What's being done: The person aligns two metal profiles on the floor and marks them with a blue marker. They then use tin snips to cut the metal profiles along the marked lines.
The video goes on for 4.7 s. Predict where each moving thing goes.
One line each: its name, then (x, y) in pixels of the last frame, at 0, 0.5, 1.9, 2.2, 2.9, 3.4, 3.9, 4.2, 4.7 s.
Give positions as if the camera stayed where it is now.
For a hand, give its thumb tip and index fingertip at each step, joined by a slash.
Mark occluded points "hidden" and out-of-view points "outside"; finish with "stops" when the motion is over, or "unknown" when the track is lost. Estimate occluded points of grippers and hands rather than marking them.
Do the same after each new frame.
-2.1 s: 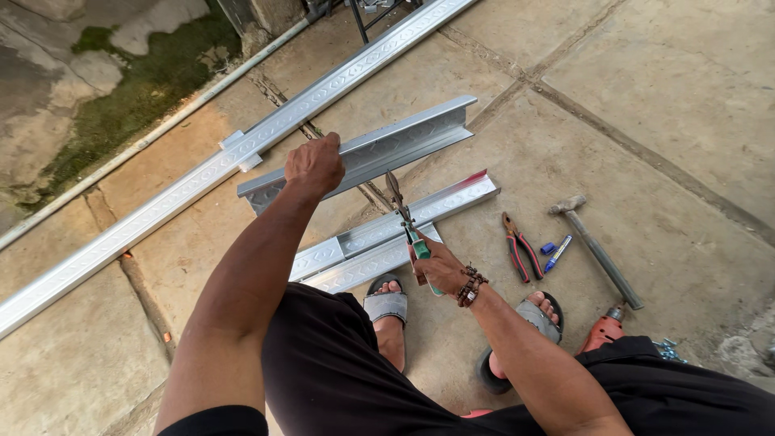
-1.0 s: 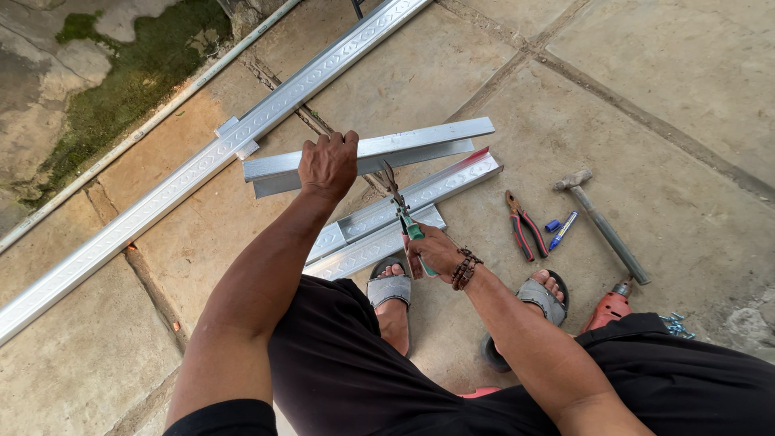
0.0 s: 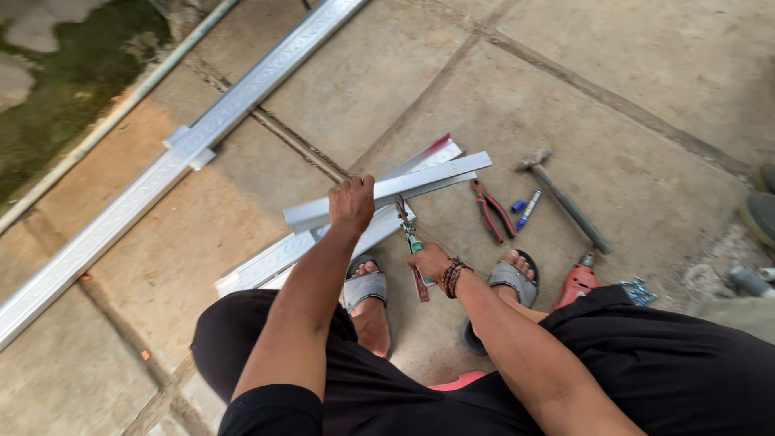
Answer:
short silver metal channel profile: (390, 190) (416, 234) stops
tin snips with green and pink handles: (412, 240) (442, 278) stops
left hand: (365, 191)/(369, 185) (390, 239)/(394, 233) (393, 241)/(396, 236) (391, 242)/(396, 238) (390, 242)/(394, 236) (391, 239)/(394, 237) (397, 251)/(391, 233) (429, 247)/(424, 260) (402, 228)/(406, 234)
right hand: (410, 263)/(416, 265) (444, 304)/(450, 301) (445, 301)/(437, 271) (446, 303)/(439, 274) (445, 302)/(439, 274) (437, 304)/(444, 281) (439, 301)/(444, 281) (440, 299)/(448, 272) (442, 303)/(444, 281)

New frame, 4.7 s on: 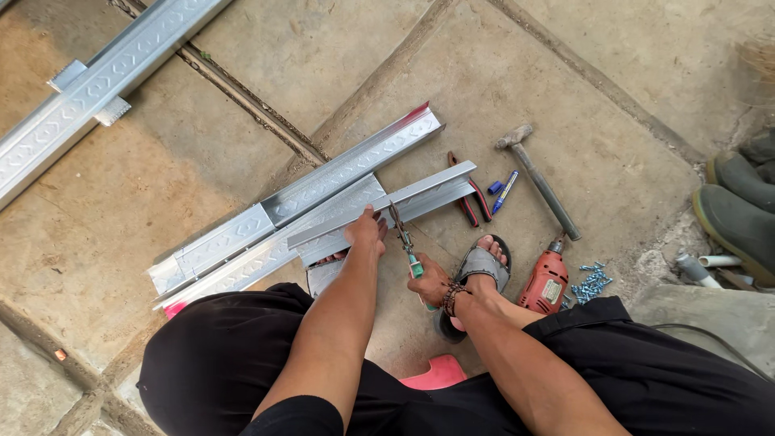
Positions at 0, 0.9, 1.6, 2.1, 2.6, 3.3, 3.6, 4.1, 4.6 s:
left hand: (369, 202)/(372, 208) (376, 203)/(381, 212) (409, 252)/(411, 256) (425, 237)/(428, 245) (425, 237)/(429, 243) (444, 167)/(425, 154) (521, 178)/(491, 113) (467, 210)/(448, 174) (427, 221)/(410, 204)
right hand: (410, 283)/(411, 258) (419, 281)/(422, 260) (425, 272)/(442, 241) (426, 282)/(426, 279) (431, 278)/(428, 278) (426, 275)/(435, 261) (420, 277)/(433, 261) (418, 273)/(420, 255) (397, 279)/(409, 262)

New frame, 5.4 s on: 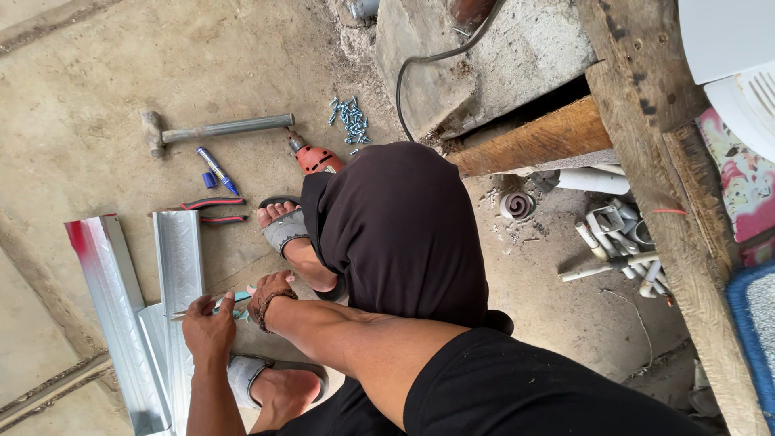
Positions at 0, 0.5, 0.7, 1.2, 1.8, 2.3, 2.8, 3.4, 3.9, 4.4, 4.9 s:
short silver metal channel profile: (182, 297) (182, 297) (182, 297) (182, 297) (182, 297) (182, 297) (182, 297) (186, 312) (211, 302) (218, 296) (203, 297)
tin snips with green and pink handles: (236, 305) (237, 310) (237, 310) (237, 310) (237, 310) (237, 310) (237, 310) (237, 310) (237, 310) (259, 290) (262, 296)
left hand: (230, 295)/(207, 297) (177, 262)/(163, 266) (175, 262)/(156, 265) (195, 290)/(177, 294) (195, 295)/(178, 300) (197, 297)/(180, 302) (196, 292)/(180, 298) (173, 310)/(150, 323) (207, 321)/(180, 322) (205, 326)/(197, 321) (185, 327)/(183, 320)
right hand: (265, 313)/(266, 294) (155, 261)/(160, 241) (417, 216)/(424, 220) (503, 206)/(517, 177) (505, 193)/(534, 199) (509, 189)/(541, 200) (517, 165)/(532, 174) (208, 88)/(206, 77) (277, 335)/(252, 265) (304, 295)/(270, 263) (298, 298)/(283, 286)

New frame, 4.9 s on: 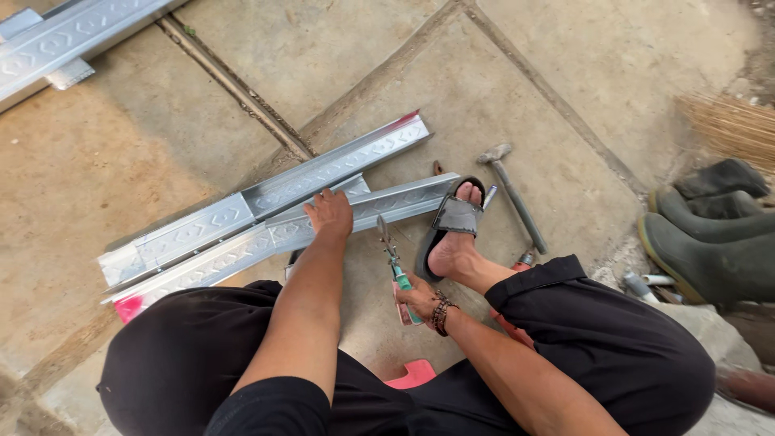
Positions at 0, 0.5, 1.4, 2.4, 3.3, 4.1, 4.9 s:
tin snips with green and pink handles: (396, 266) (397, 257) (395, 254) (390, 248) (398, 247) (402, 254) (405, 258)
left hand: (340, 203)/(340, 196) (338, 215)/(338, 207) (339, 217)/(340, 210) (392, 253)/(390, 258) (411, 244)/(410, 258) (354, 215)/(353, 211) (356, 220)/(354, 215)
right hand: (397, 297)/(393, 275) (398, 293)/(395, 266) (400, 289)/(398, 262) (387, 297)/(401, 296) (402, 283)/(410, 279) (415, 298)/(419, 297) (420, 294)/(426, 296)

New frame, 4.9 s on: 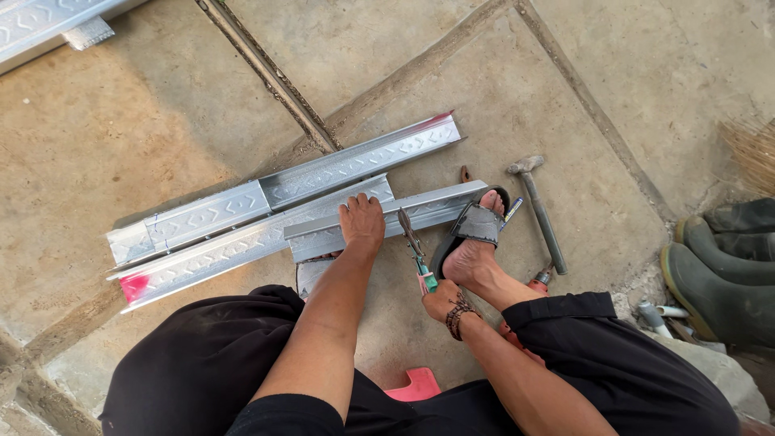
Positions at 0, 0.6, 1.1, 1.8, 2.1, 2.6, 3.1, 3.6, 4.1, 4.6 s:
right hand: (429, 296)/(434, 298) (413, 289)/(419, 295) (413, 289)/(415, 292) (411, 289)/(413, 291) (419, 295)/(427, 294) (422, 304)/(424, 294) (414, 301)/(422, 295) (424, 294)/(432, 289) (406, 292)/(412, 286) (409, 295)/(416, 290)

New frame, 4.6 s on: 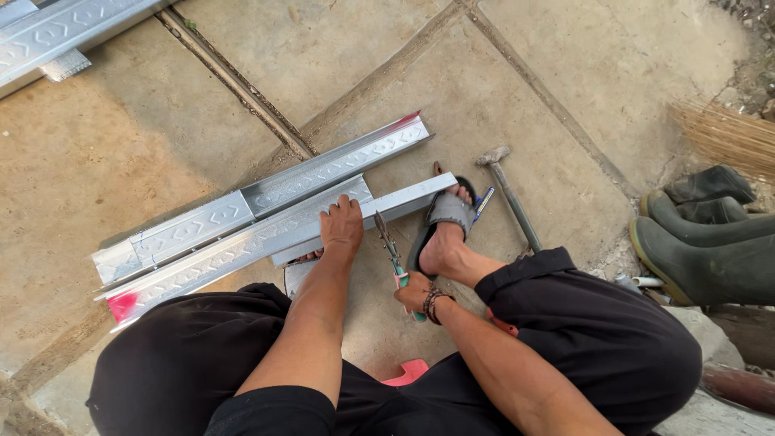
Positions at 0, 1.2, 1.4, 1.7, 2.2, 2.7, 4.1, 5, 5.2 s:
left hand: (353, 213)/(351, 208) (348, 222)/(350, 216) (348, 222)/(350, 216) (350, 221)/(352, 217) (357, 233)/(357, 210) (407, 249)/(385, 248) (405, 251)/(393, 255) (409, 251)/(390, 254) (404, 251)/(397, 260)
right hand: (397, 293)/(403, 289) (400, 294)/(402, 292) (398, 303)/(398, 301) (393, 304)/(396, 303) (391, 285)/(388, 281) (393, 284)/(394, 293) (399, 283)/(401, 289) stops

